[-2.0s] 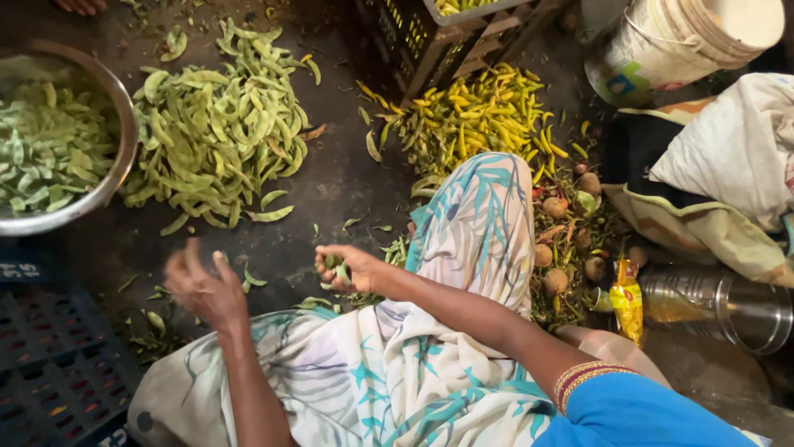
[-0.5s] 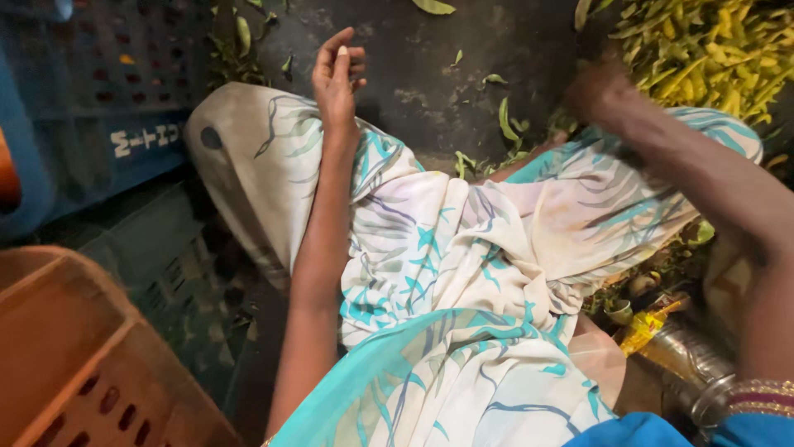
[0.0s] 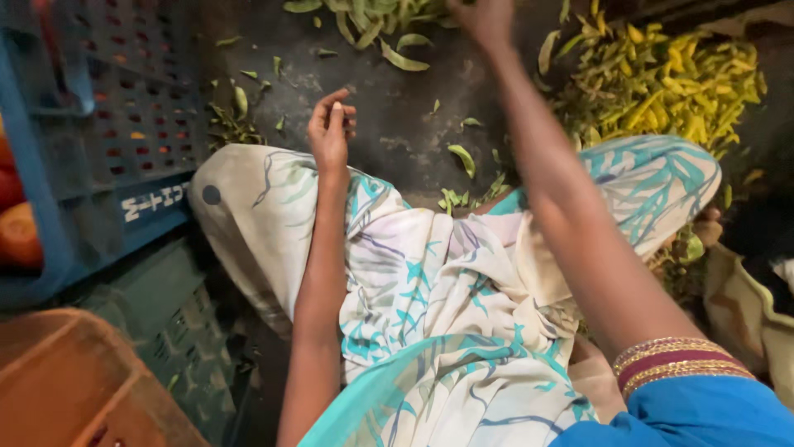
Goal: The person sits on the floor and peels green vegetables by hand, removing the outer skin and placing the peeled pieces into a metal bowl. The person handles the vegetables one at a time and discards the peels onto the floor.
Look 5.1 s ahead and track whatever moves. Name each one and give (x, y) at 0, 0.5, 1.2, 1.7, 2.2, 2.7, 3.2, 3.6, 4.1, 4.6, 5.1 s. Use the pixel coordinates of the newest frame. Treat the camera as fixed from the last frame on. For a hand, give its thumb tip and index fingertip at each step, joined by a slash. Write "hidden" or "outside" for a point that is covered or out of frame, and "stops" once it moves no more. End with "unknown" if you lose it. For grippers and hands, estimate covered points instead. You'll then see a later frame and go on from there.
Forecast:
curved green bean pod: (463, 158) (463, 158) (412, 145) (418, 148) (422, 146) (415, 152) (421, 152) (426, 151) (435, 148) (437, 180) (474, 142)
left hand: (336, 100)/(343, 90) (324, 102)/(325, 89) (403, 145)/(400, 138) (404, 135)/(404, 126) (411, 146)/(410, 139) (412, 143)/(410, 155) (444, 174)/(442, 163) (417, 151)/(417, 144) (426, 151)/(430, 162) (417, 187)/(417, 188) (442, 135)/(450, 154)

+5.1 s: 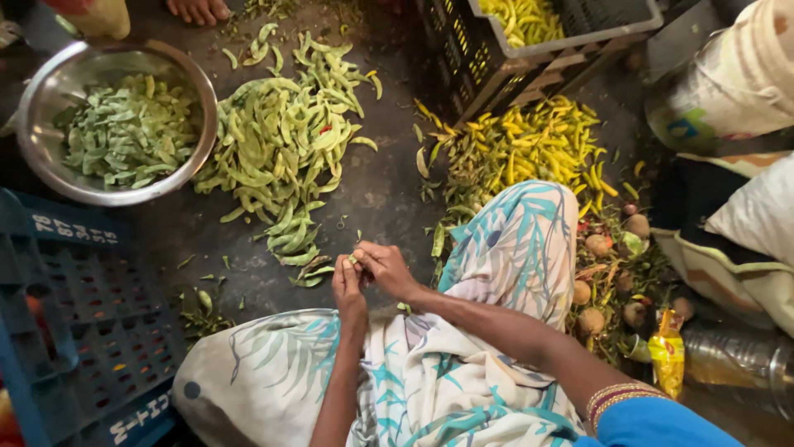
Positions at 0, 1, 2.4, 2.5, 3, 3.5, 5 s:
curved green bean pod: (354, 260) (359, 276) hidden hidden hidden hidden hidden
pale green flat bean pod: hidden hidden (334, 247) (332, 256) (341, 260) (340, 282) (336, 272)
left hand: (345, 261)/(358, 271) (359, 285)/(359, 285) (323, 255)/(321, 239) (326, 262)/(321, 243) (322, 268)/(325, 262) (339, 282)/(338, 284) (335, 278)/(344, 263)
right hand: (357, 251)/(362, 264) (365, 280)/(359, 276) (348, 235)/(341, 228) (342, 251)/(343, 251) (354, 255)/(357, 255) (353, 282)/(349, 276) (391, 209)/(384, 222)

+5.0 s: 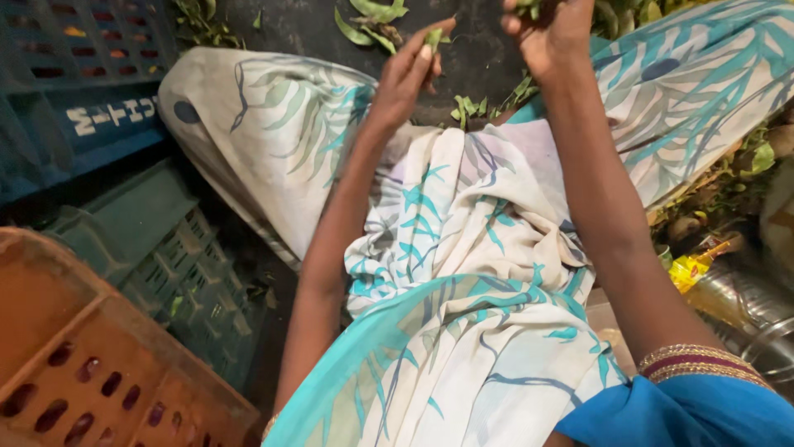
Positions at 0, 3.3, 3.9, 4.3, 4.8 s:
green flat bean pod: hidden (424, 34) (380, 9) (379, 12) (379, 16)
left hand: (430, 45)/(450, 28) (411, 32)/(418, 23) (374, 13)/(396, 11) (409, 60)/(413, 53) (379, 29)/(397, 49)
right hand: outside (436, 20)/(435, 11) outside (424, 53)/(422, 46) (442, 31)/(443, 34)

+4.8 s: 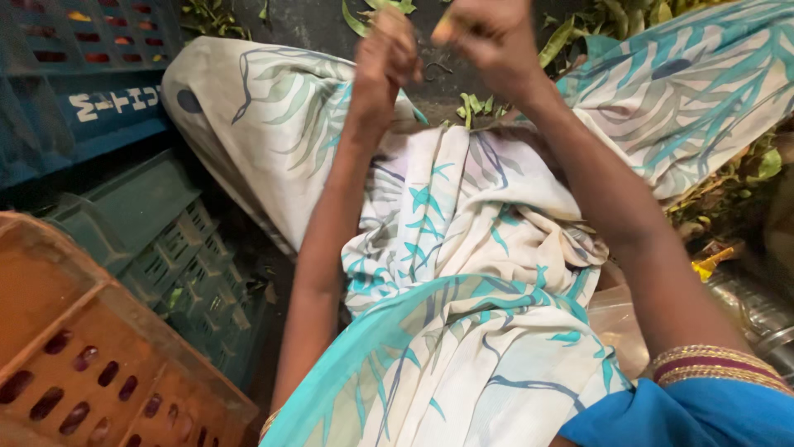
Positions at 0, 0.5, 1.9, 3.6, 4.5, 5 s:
green flat bean pod: (390, 10) (436, 34) hidden hidden hidden hidden
green flat bean pod: hidden hidden hidden hidden (424, 26) (439, 15)
left hand: (389, 24)/(407, 44) (426, 44)/(432, 24) (356, 18)/outside (411, 58)/(412, 30) (417, 33)/(431, 24) (429, 40)/(430, 10)
right hand: (454, 27)/(455, 30) (437, 22)/(444, 25) unknown

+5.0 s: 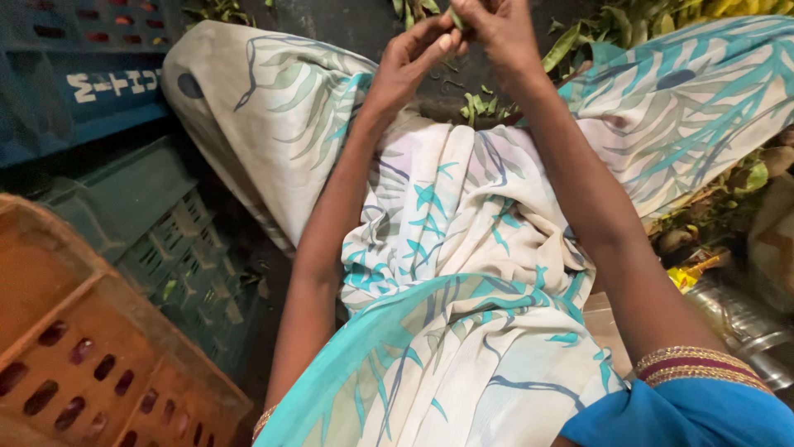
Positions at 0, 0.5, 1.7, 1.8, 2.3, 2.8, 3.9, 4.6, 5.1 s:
green flat bean pod: (457, 19) (426, 37) (446, 24) (447, 23) (435, 56) hidden hidden hidden hidden
green flat bean pod: hidden hidden hidden hidden hidden hidden (448, 26) (436, 51) (440, 50)
left hand: (445, 43)/(448, 14) (419, 31)/(419, 1) (452, 76)/(444, 41) (445, 56)/(435, 26) (430, 55)/(423, 57) (403, 35)/(389, 24) (433, 41)/(427, 32) (426, 59)/(423, 52) (415, 35)/(419, 20)
right hand: (460, 1)/(451, 19) outside/(509, 7) (491, 5)/(488, 10) (468, 20)/(465, 23) (441, 55)/(443, 44) outside/(524, 5) (476, 11)/(479, 21) (443, 58)/(446, 45) (471, 14)/(476, 16)

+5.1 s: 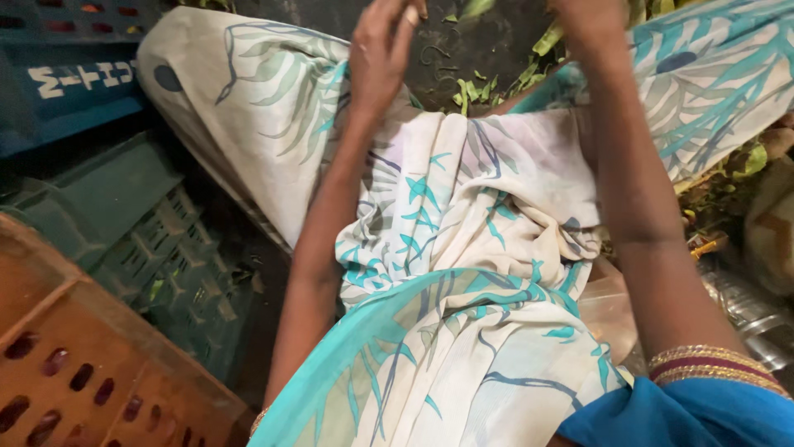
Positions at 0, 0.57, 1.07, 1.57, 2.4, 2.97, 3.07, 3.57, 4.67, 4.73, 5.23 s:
green flat bean pod: (439, 35) (444, 32) (438, 9) (450, 27) hidden hidden hidden hidden hidden hidden hidden
slender green bean pod: hidden hidden hidden hidden hidden hidden hidden hidden hidden (483, 22) (443, 42)
left hand: (411, 20)/(416, 4) (434, 38)/(433, 34) (437, 16)/(445, 25) (435, 36)/outside (461, 37)/(475, 53) outside (414, 14)/(416, 19) (446, 26)/outside (433, 52)/(426, 41) (425, 31)/(416, 21) (435, 48)/(433, 46)
right hand: outside (456, 22)/(461, 12) (459, 21)/(468, 22) outside/(486, 6) outside outside outside (471, 2)/outside outside (495, 1)/outside (463, 52)/(456, 38)

